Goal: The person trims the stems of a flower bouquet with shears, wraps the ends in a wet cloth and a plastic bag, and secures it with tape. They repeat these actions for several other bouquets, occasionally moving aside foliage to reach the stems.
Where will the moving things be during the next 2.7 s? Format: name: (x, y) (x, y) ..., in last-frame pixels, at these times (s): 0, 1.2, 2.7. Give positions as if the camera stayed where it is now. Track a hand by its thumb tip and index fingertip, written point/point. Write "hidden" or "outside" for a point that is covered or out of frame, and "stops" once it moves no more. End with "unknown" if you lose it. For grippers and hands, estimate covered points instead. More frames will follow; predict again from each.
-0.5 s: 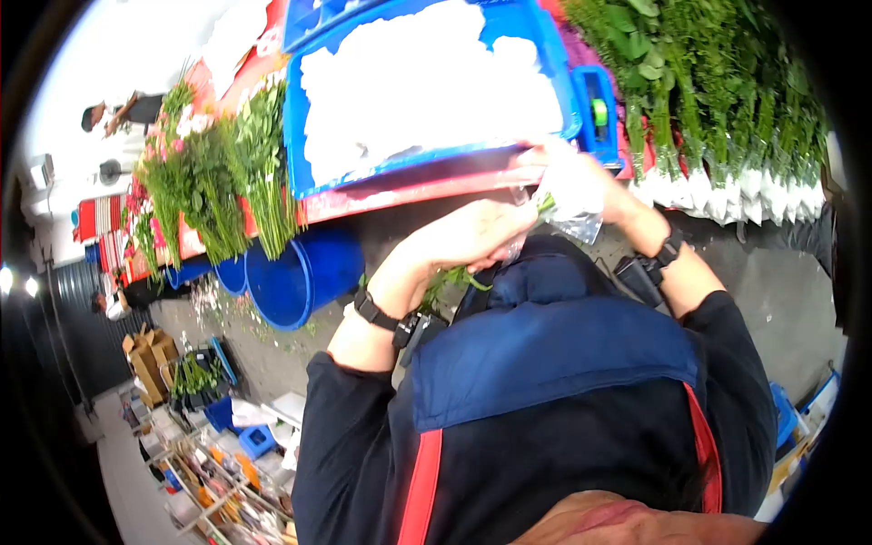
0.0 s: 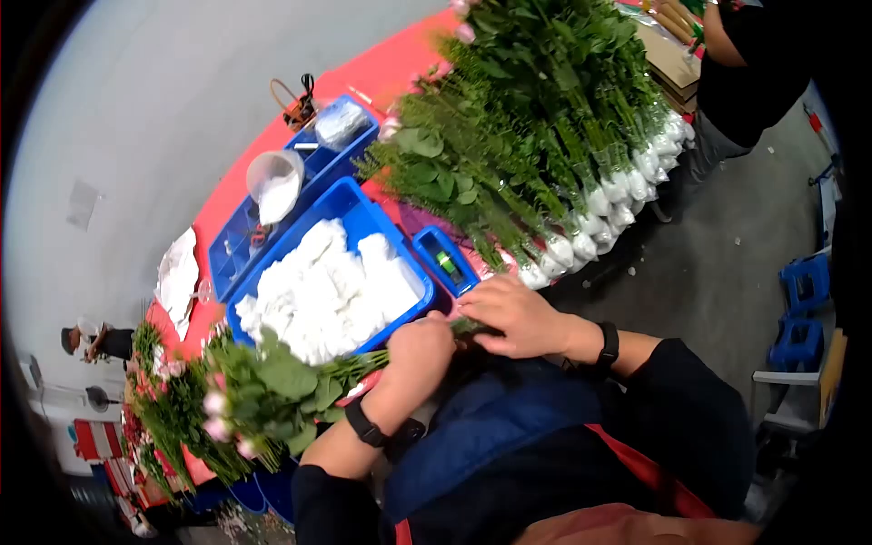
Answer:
leafy bouquet with long green stems: (237, 397) (237, 397) (206, 435)
left hand: (459, 331)/(436, 332) (326, 421)/(315, 414) (200, 436)/(206, 433)
right hand: (478, 340)/(467, 320) (655, 120)/(663, 112) (268, 469)/(260, 447)

